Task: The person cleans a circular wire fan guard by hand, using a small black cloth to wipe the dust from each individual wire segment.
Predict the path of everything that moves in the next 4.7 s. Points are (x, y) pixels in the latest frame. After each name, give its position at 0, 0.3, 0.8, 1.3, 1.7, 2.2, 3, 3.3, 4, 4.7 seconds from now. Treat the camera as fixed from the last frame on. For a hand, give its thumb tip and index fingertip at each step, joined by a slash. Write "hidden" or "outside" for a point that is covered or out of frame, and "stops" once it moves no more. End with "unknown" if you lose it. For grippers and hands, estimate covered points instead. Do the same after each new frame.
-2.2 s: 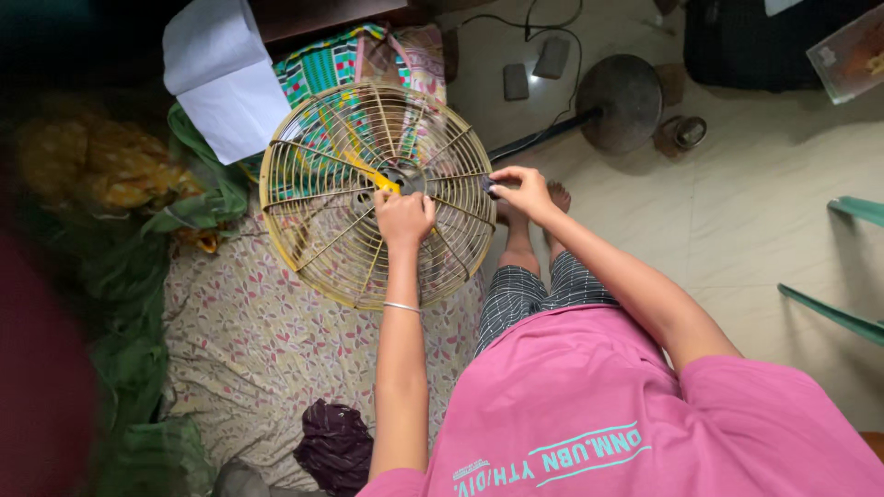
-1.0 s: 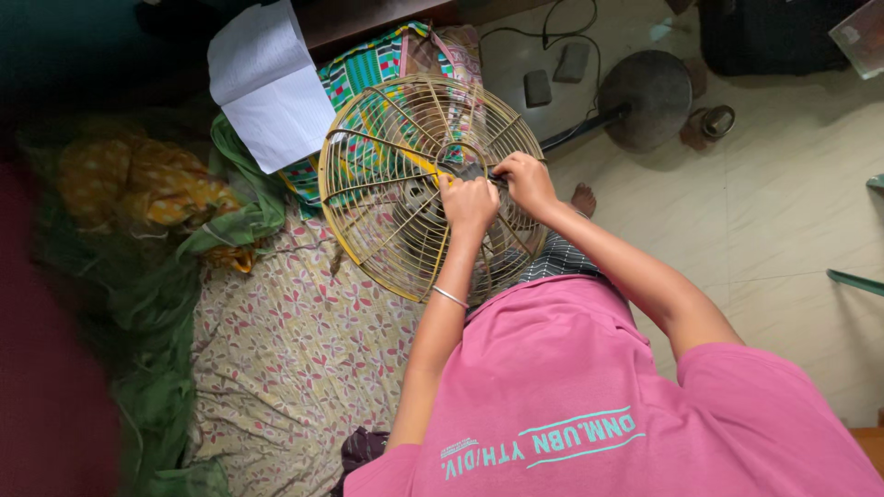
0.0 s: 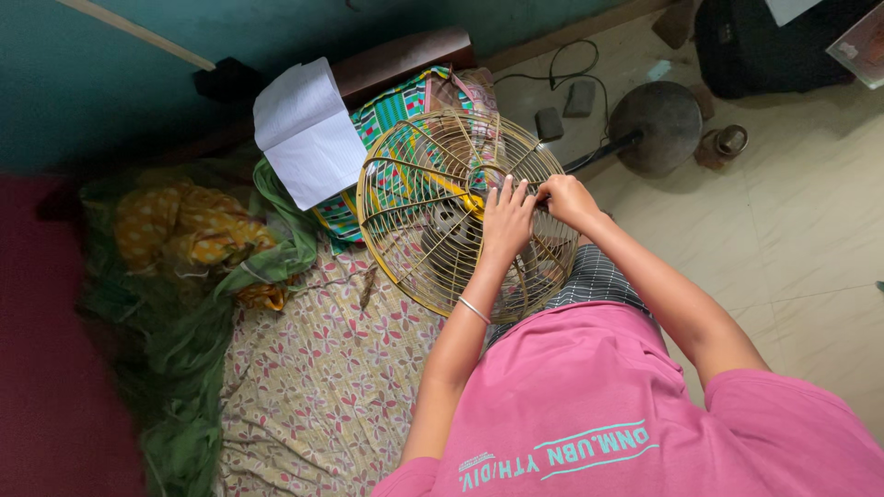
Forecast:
small black cloth: (540, 200) (538, 195) (541, 192) (547, 188) (547, 199) (553, 206) (551, 193) (560, 215) (579, 220) (580, 229)
left hand: (531, 212)/(528, 197) (528, 215)/(524, 197) (528, 215)/(529, 199) (528, 215)/(527, 200) (528, 216)/(526, 200) (527, 220)/(526, 201) (528, 219)/(532, 207) (531, 221)/(538, 209) (544, 238)/(553, 225) (578, 275)/(556, 223)
right hand: (547, 199)/(540, 198) (545, 191)/(537, 189) (549, 187)/(541, 185) (553, 187)/(547, 186) (554, 195)/(550, 195) (559, 203)/(553, 201) (560, 192)/(553, 189) (567, 214)/(561, 209) (588, 220)/(582, 214) (586, 226)/(581, 224)

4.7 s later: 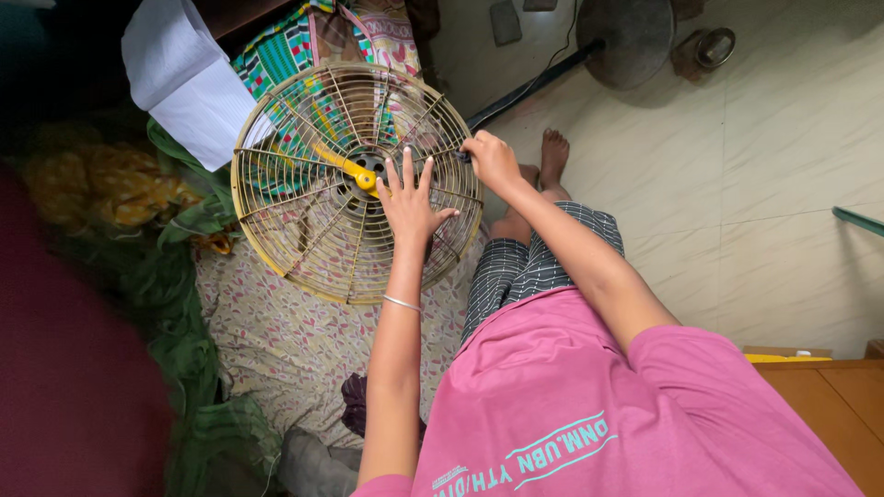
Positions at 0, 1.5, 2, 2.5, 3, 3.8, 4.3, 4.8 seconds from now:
small black cloth: (464, 155) (488, 196) (483, 173) (480, 156) (488, 190) (490, 189) (462, 145) (426, 165)
left hand: (458, 215)/(429, 157) (459, 223)/(430, 161) (460, 223)/(433, 162) (459, 222)/(431, 161) (461, 220)/(435, 158) (462, 219)/(435, 158) (450, 195)/(409, 156) (450, 192)/(408, 175)
right hand: (472, 150)/(465, 149) (492, 192)/(488, 188) (485, 172)/(480, 166) (486, 157)/(483, 149) (485, 186)/(487, 183) (486, 186)/(486, 182) (468, 147)/(460, 137) (425, 168)/(424, 160)

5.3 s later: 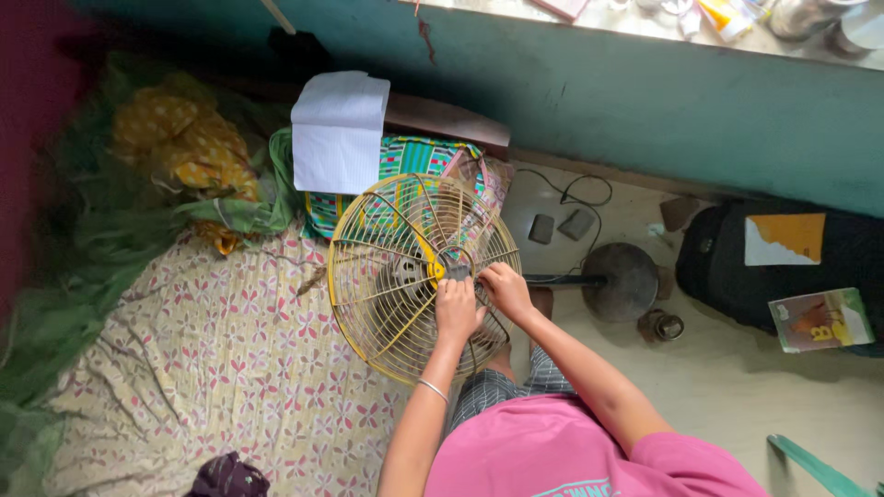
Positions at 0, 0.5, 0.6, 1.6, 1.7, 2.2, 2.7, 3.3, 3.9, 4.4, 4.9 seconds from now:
small black cloth: (481, 283) (500, 280) (504, 280) (544, 286) (554, 293) (541, 294) (539, 297) (498, 259) (453, 272) stops
left hand: (486, 309)/(466, 280) (488, 279)/(477, 281) (484, 277)/(478, 280) (493, 289)/(478, 276) (494, 290)/(478, 277) (494, 288)/(482, 278) (494, 287)/(480, 275) (488, 287)/(475, 258) (444, 283)/(438, 258) (447, 284)/(439, 266) (430, 277)/(437, 271)
right hand: (481, 277)/(482, 274) (499, 282)/(500, 277) (504, 283)/(506, 278) (545, 287)/(544, 279) (550, 286)/(550, 280) (534, 280)/(530, 284) (530, 289)/(538, 293) (503, 246)/(495, 246) (468, 277)/(454, 262) (474, 269)/(468, 270) (486, 267)/(482, 268)

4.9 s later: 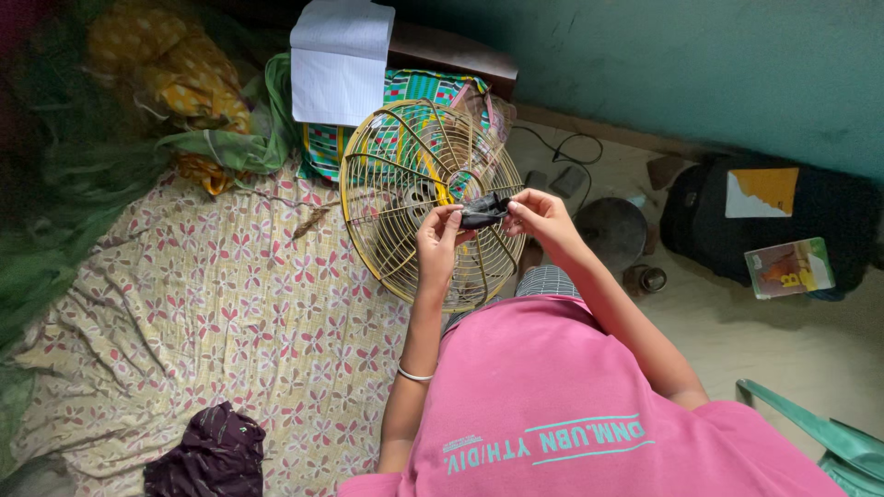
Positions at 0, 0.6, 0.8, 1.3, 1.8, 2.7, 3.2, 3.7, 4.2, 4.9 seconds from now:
small black cloth: (482, 211) (482, 210) (487, 211) (481, 204) (492, 215) (490, 226) (531, 186) (494, 152) (502, 151) (496, 141)
left hand: (456, 212)/(463, 208) (483, 215)/(482, 215) (464, 209)/(465, 207) (462, 202)/(467, 204) (495, 225)/(486, 201) (476, 220)/(476, 215) (448, 203)/(440, 186) (449, 168)/(434, 144) (456, 161)/(441, 143) (456, 162)/(440, 143)
right hand: (514, 204)/(509, 206) (504, 211)/(503, 202) (508, 210)/(507, 200) (495, 223)/(492, 202) (500, 214)/(505, 204) (505, 225)/(496, 212) (541, 185)/(536, 174) (477, 183)/(483, 157) (484, 179)/(494, 151) (483, 164)/(482, 141)

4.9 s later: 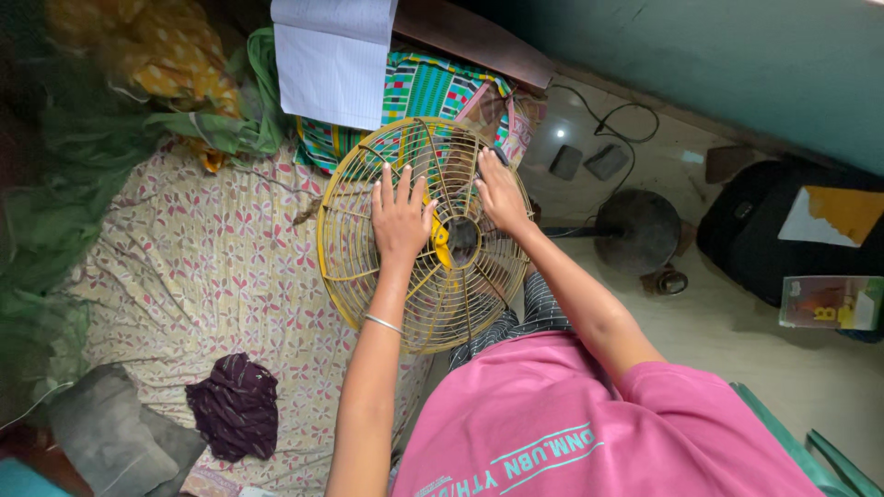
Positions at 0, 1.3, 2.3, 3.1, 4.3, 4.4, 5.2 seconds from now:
small black cloth: (497, 157) (484, 153) (502, 160) (503, 178) (467, 262) (465, 262) (461, 273)
left hand: (434, 201)/(420, 176) (431, 204)/(415, 181) (430, 212)/(414, 188) (428, 209)/(414, 186) (452, 259)/(456, 252) (436, 255)/(447, 255) (439, 255)/(446, 260)
right hand: (478, 183)/(482, 155) (489, 151)/(482, 140) (507, 155)/(499, 146) (511, 172)/(509, 164) (487, 261)/(487, 250) (487, 264)/(486, 247) (483, 276)/(483, 266)

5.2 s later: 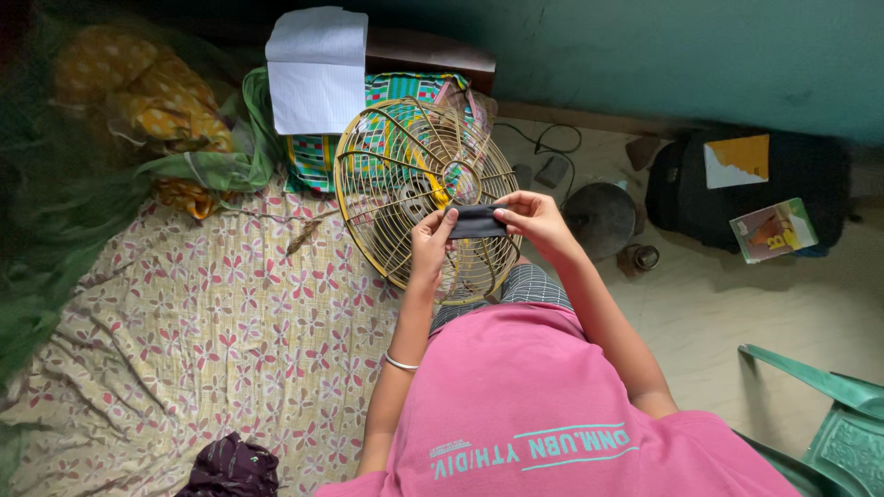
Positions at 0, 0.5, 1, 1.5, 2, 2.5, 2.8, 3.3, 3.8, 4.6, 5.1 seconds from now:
small black cloth: (477, 221) (476, 221) (472, 216) (465, 219) (507, 203) (489, 180) (489, 185) (486, 194) (486, 189) (490, 196) (489, 185)
left hand: (452, 212)/(459, 219) (449, 212)/(457, 215) (454, 218)/(453, 211) (461, 219)/(465, 210) (472, 238)/(467, 216) (470, 177)/(476, 184) (455, 188)/(468, 190) (457, 193)/(469, 195) (459, 204)/(471, 222) (462, 201)/(467, 222) (465, 197)/(479, 217)
right hand: (498, 211)/(495, 206) (500, 211)/(497, 202) (491, 219)/(495, 201) (497, 204)/(496, 195) (509, 203)/(511, 194) (496, 183)/(492, 172) (506, 200)/(491, 193) (503, 206)/(491, 200) (492, 203)/(486, 189) (502, 201)/(493, 201) (500, 195)/(491, 186)

